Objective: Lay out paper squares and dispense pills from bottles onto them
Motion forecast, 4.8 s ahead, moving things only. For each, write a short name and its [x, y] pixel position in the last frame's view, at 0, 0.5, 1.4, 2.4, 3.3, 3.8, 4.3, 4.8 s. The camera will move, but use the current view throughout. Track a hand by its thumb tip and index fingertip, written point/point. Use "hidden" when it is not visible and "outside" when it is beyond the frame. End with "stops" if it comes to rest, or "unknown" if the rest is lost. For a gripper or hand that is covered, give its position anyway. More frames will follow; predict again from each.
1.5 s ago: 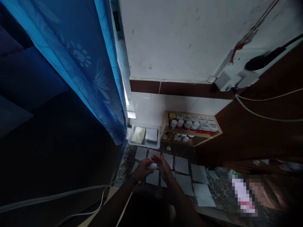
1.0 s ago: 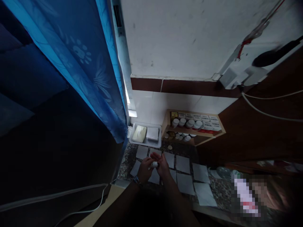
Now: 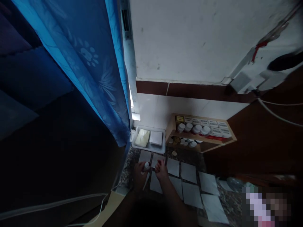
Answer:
small white pill bottle: [146, 166] [135, 162] [138, 161] [157, 171] [155, 168] [156, 166] [156, 164] [148, 167]
left hand: [147, 169]/[147, 162] [135, 164]/[135, 157] [137, 165]/[138, 158] [155, 173]/[159, 171] [154, 171]/[155, 165] [159, 170]/[157, 163] [157, 168]/[157, 161] [150, 170]/[149, 164]
right hand: [161, 157]/[158, 161] [142, 156]/[140, 155] [143, 156]/[141, 154] [160, 165]/[156, 166] [157, 166]/[155, 162] [160, 166]/[156, 159] [159, 161]/[157, 154] [158, 165]/[152, 156]

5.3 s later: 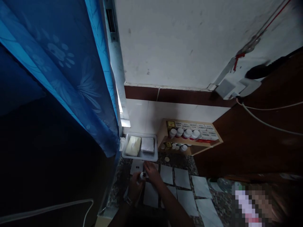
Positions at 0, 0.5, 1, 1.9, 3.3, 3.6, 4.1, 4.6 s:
small white pill bottle: [142, 177] [141, 175] [150, 177] [165, 183] [153, 178] [151, 178] [152, 181] [161, 179]
left hand: [143, 179]/[142, 174] [142, 180]/[141, 173] [146, 182]/[148, 175] [161, 186]/[166, 179] [154, 182]/[152, 174] [152, 183]/[150, 175] [153, 187]/[152, 178] [160, 184]/[161, 176]
right hand: [147, 175]/[143, 163] [149, 172]/[143, 165] [158, 175]/[153, 174] [171, 182]/[168, 177] [165, 176]/[160, 170] [171, 175]/[169, 171] [169, 174]/[168, 174] [174, 173]/[171, 173]

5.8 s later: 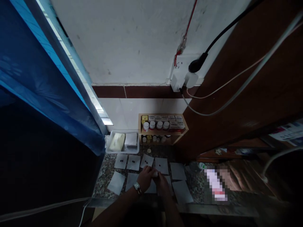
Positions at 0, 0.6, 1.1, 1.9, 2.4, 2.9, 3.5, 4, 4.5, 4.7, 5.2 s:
small white pill bottle: [155, 174] [153, 171] [151, 169] [148, 170] [148, 171] [149, 173] [147, 170] [156, 177] [154, 175] [153, 176] [149, 174]
left hand: [152, 175]/[157, 171] [151, 176]/[154, 168] [151, 173]/[151, 165] [149, 174]/[149, 167] [147, 175]/[148, 169] [149, 177]/[150, 169] [146, 175]/[147, 168] [152, 179]/[156, 173] [152, 177]/[155, 172] [152, 178]/[155, 174] [146, 177]/[150, 169]
right hand: [157, 171]/[154, 170] [158, 169]/[155, 167] [163, 167]/[159, 161] [172, 180]/[170, 179] [164, 175]/[164, 174] [177, 172]/[176, 174] [162, 175]/[161, 169] [158, 171]/[154, 169] unknown

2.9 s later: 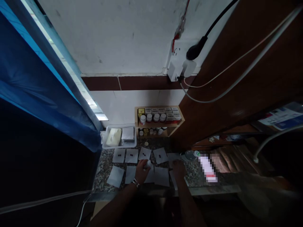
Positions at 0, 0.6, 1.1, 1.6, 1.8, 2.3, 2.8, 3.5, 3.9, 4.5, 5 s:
small white pill bottle: [148, 165] [146, 163] [155, 169] [153, 166] [152, 168] [148, 166] [149, 166] [153, 166] [153, 165] [148, 169] [145, 167]
left hand: [149, 168]/[149, 161] [145, 167]/[145, 160] [151, 170]/[155, 164] [151, 168]/[154, 164] [151, 170]/[154, 166] [145, 169]/[149, 162] [146, 171]/[149, 164] [151, 172]/[154, 164] [155, 174]/[154, 166] [147, 175]/[148, 167] [143, 173]/[145, 165]
right hand: [174, 162]/[173, 163] [161, 165]/[159, 160] [156, 162]/[153, 161] unknown

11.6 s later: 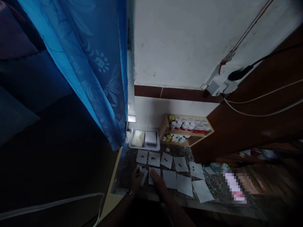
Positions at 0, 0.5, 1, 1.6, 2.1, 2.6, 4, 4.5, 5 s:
small white pill bottle: [141, 172] [139, 170] [139, 169] [146, 170] [155, 172] [163, 180] [158, 176] [161, 177] [164, 178]
left hand: [143, 173]/[141, 168] [141, 171]/[138, 167] [141, 172]/[138, 168] [147, 172]/[145, 168] [156, 175]/[155, 169] [160, 184]/[164, 177] [158, 181]/[159, 174] [160, 181]/[162, 174] [163, 180]/[165, 175]
right hand: [154, 180]/[149, 173] [153, 161]/[151, 160] [152, 161]/[151, 161] [169, 170]/[167, 171] [172, 175]/[170, 174] [166, 174]/[162, 174] [169, 183]/[162, 175] [166, 173]/[165, 170] [166, 174]/[165, 172]

